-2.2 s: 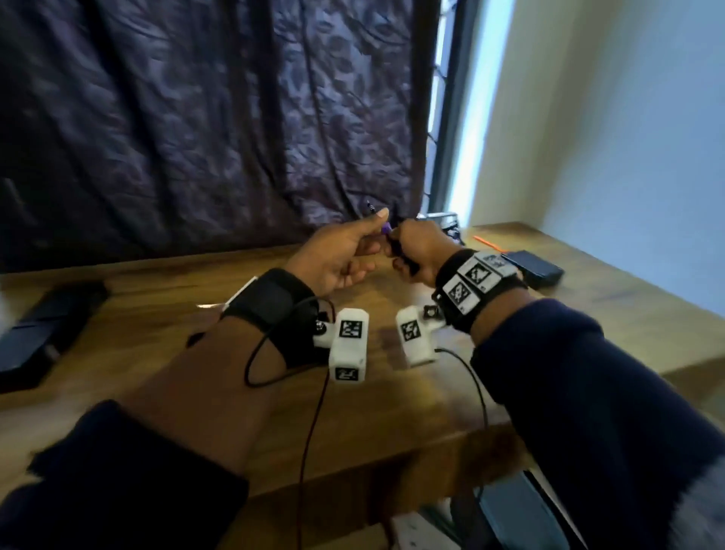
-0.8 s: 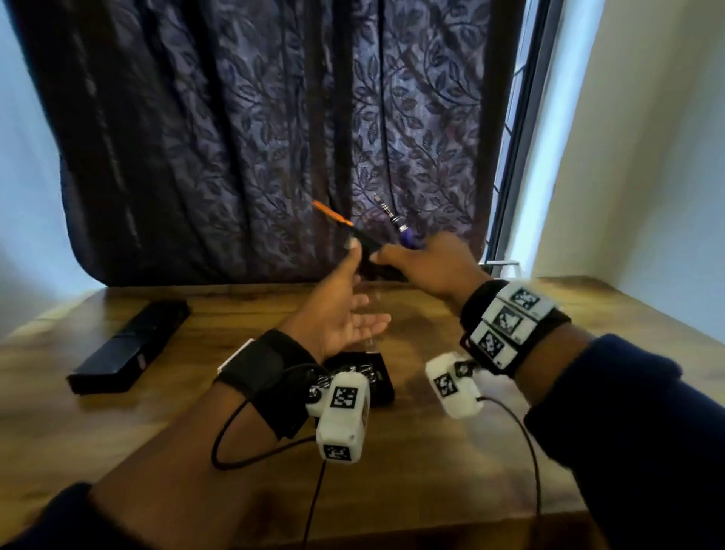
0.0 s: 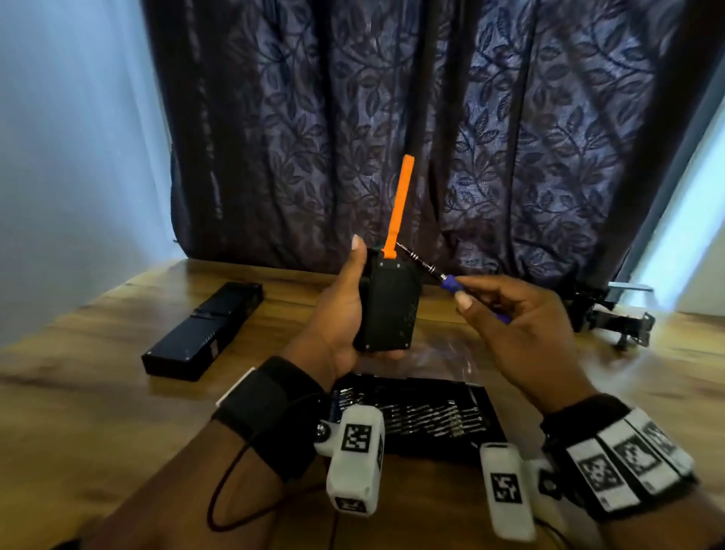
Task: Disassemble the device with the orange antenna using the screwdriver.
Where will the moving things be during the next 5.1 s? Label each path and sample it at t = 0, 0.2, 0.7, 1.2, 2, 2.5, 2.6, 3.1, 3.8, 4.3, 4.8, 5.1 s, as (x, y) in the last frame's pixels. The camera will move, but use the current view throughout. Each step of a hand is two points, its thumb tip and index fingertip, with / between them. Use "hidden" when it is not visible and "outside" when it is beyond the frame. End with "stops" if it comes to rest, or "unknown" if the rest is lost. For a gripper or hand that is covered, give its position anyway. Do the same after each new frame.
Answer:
black device with orange antenna: (391, 303) (378, 303) (376, 312) (369, 310) (376, 319) (380, 329) (385, 332) (394, 338) stops
blue and black screwdriver: (451, 284) (447, 291) (438, 299) (451, 276) (445, 292) (462, 298) (464, 298) (470, 306) (471, 307) stops
left hand: (361, 237)/(413, 283) (347, 239)/(397, 281) (360, 243)/(395, 291) (362, 238)/(391, 285) (373, 248)/(397, 298) (395, 258)/(401, 311) (392, 260)/(403, 314) (398, 263)/(395, 314) (396, 266)/(393, 324) (394, 266)/(395, 316) (397, 271)/(394, 322) (397, 271)/(390, 323)
right hand: (459, 300)/(454, 284) (459, 303)/(457, 284) (450, 309)/(446, 290) (461, 285)/(462, 267) (458, 303)/(456, 281) (472, 309)/(473, 299) (472, 305)/(475, 298) (469, 316)/(487, 308) (471, 308)/(485, 314) (476, 307)/(487, 312) (475, 310)/(491, 314) (470, 313)/(482, 311)

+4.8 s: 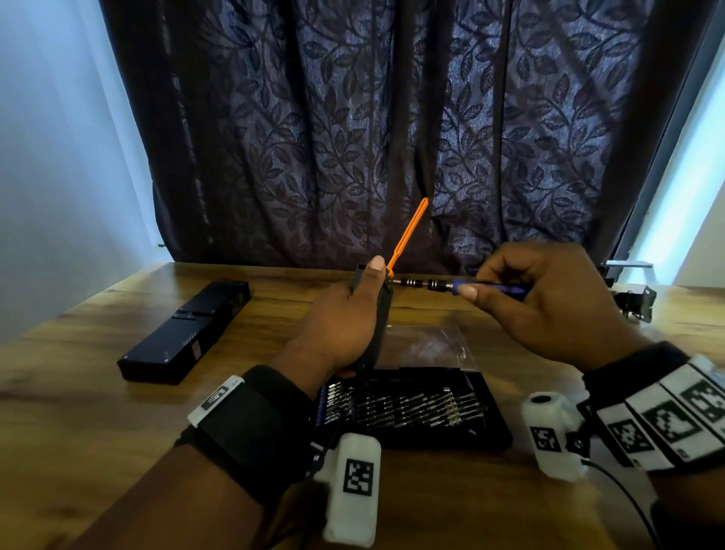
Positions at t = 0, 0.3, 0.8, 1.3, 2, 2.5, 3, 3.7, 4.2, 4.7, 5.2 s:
black device with orange antenna: (379, 320) (380, 321) (380, 312) (376, 300) (376, 303) (374, 309) (374, 309) (375, 312) (381, 325) stops
blue and black screwdriver: (463, 288) (465, 288) (459, 284) (454, 274) (451, 275) (451, 281) (452, 279) (454, 283) (462, 290) stops
left hand: (381, 253)/(383, 309) (381, 253)/(379, 310) (385, 236)/(391, 302) (343, 234)/(393, 262) (342, 225)/(398, 271) (364, 233)/(393, 280) (362, 236)/(396, 281) (369, 238)/(395, 284) (381, 247)/(388, 294) (383, 250)/(386, 299) (383, 255)/(392, 302)
right hand: (465, 287)/(482, 292) (459, 290)/(473, 289) (468, 264)/(480, 299) (458, 286)/(460, 278) (452, 285)/(454, 275) (454, 292)/(454, 285) (454, 289)/(454, 281) (453, 289)/(456, 291) (459, 296)/(470, 293) (462, 303)/(485, 301) (458, 277)/(483, 305)

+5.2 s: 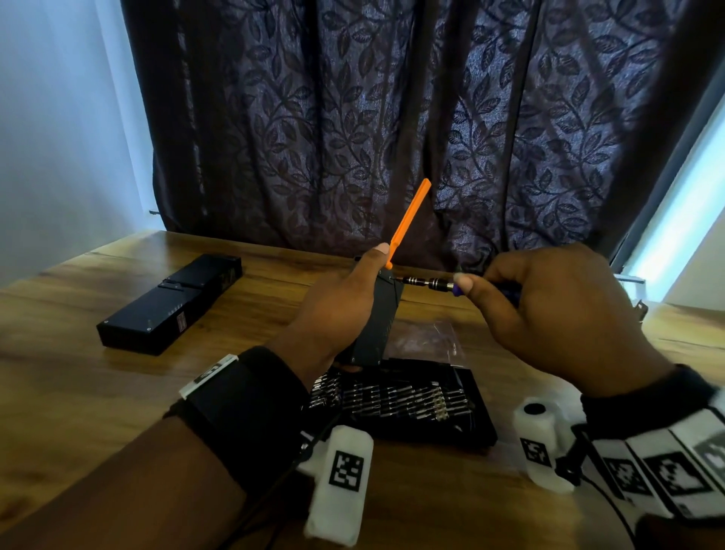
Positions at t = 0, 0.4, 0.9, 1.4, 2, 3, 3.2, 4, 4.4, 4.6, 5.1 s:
black device with orange antenna: (379, 316) (380, 319) (380, 320) (384, 317) (368, 257) (352, 241) (352, 243) (357, 245) stops
blue and black screwdriver: (463, 288) (464, 288) (467, 293) (468, 306) (460, 277) (429, 304) (429, 305) (436, 308) stops
left hand: (385, 242)/(389, 291) (384, 245)/(383, 295) (393, 244)/(387, 286) (397, 248)/(381, 302) (347, 216)/(380, 252) (309, 204)/(364, 225) (311, 204)/(366, 227) (319, 203)/(370, 229) (320, 202)/(371, 227) stops
right hand: (462, 271)/(483, 302) (462, 293)/(474, 297) (459, 281)/(480, 307) (470, 288)/(479, 329) (467, 279)/(466, 288) (434, 308)/(435, 303) (432, 312)/(433, 305) (431, 330)/(453, 311) (435, 304)/(441, 314) (437, 327)/(458, 311) (430, 322)/(449, 306)

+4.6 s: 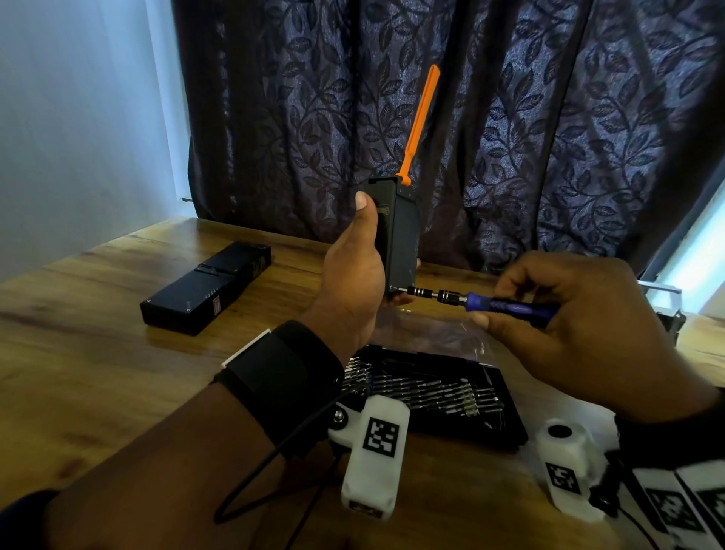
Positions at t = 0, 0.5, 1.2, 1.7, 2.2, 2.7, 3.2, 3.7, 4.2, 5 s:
black device with orange antenna: (398, 238) (400, 240) (400, 239) (401, 240) (402, 242) (381, 245) (379, 238) (381, 240) (379, 239) (394, 253)
blue and black screwdriver: (477, 303) (479, 305) (477, 304) (479, 304) (476, 305) (484, 295) (486, 287) (486, 292) (486, 293) (481, 311)
left hand: (364, 194)/(411, 222) (367, 194)/(413, 224) (366, 190)/(405, 217) (364, 196)/(404, 217) (378, 196)/(413, 222) (393, 217)/(392, 221) (377, 205)/(385, 222) (380, 208)/(388, 222) (379, 207)/(384, 218) (404, 227)/(403, 228)
right hand: (476, 322)/(499, 307) (469, 316)/(489, 302) (474, 303)/(493, 318) (474, 315)/(499, 312) (482, 308)/(489, 321) (487, 297)/(489, 299) (488, 291)/(494, 292) (487, 295)/(493, 299) (489, 296)/(498, 304) (489, 338)/(497, 321)

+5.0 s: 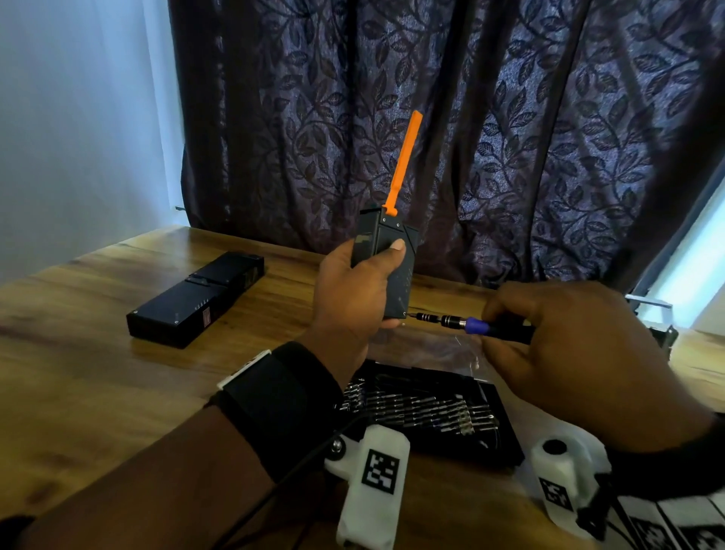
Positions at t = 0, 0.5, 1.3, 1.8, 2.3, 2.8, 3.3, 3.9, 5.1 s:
black device with orange antenna: (389, 266) (393, 268) (394, 278) (392, 278) (391, 278) (390, 275) (389, 273) (387, 268) (378, 255)
blue and black screwdriver: (477, 327) (477, 330) (477, 338) (477, 338) (475, 338) (476, 335) (476, 333) (477, 325) (502, 291)
left hand: (399, 240)/(398, 241) (403, 243)/(405, 241) (404, 250)/(404, 251) (400, 249)/(402, 254) (400, 249)/(402, 253) (398, 245)/(399, 249) (398, 244)/(397, 250) (394, 237)/(395, 239) (419, 235)/(373, 225)
right hand: (484, 355)/(493, 337) (472, 319)/(501, 346) (470, 356)/(491, 345) (465, 355)/(492, 342) (470, 328)/(494, 351) (477, 318)/(510, 355) (471, 332)/(495, 346) (483, 337)/(486, 333) (517, 295)/(512, 300)

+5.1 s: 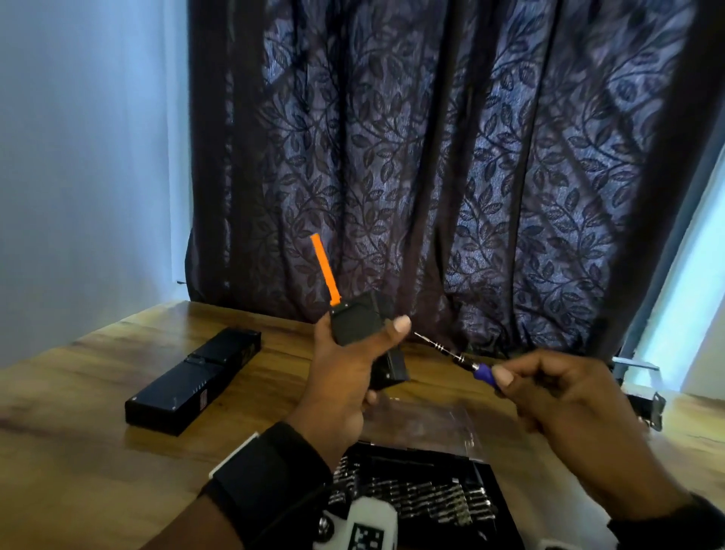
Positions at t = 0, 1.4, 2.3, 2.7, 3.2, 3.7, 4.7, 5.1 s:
black device with orange antenna: (369, 338) (404, 389) (398, 385) (398, 385) (397, 387) (396, 397) (397, 408) (395, 403)
blue and black screwdriver: (484, 373) (489, 368) (482, 382) (485, 383) (483, 381) (483, 387) (487, 404) (485, 406)
left hand: (405, 321)/(364, 308) (378, 314)/(419, 330) (386, 315)/(415, 322) (406, 323)/(417, 320) (399, 332)/(418, 325) (406, 342)/(421, 335) (414, 358)/(426, 353) (410, 353)/(422, 344)
right hand: (498, 378)/(493, 381) (495, 372)/(498, 376) (488, 375)/(492, 394) (480, 407)/(499, 394) (491, 385)/(491, 395) (481, 389)/(495, 400) (482, 392)/(512, 428) (480, 396)/(504, 432)

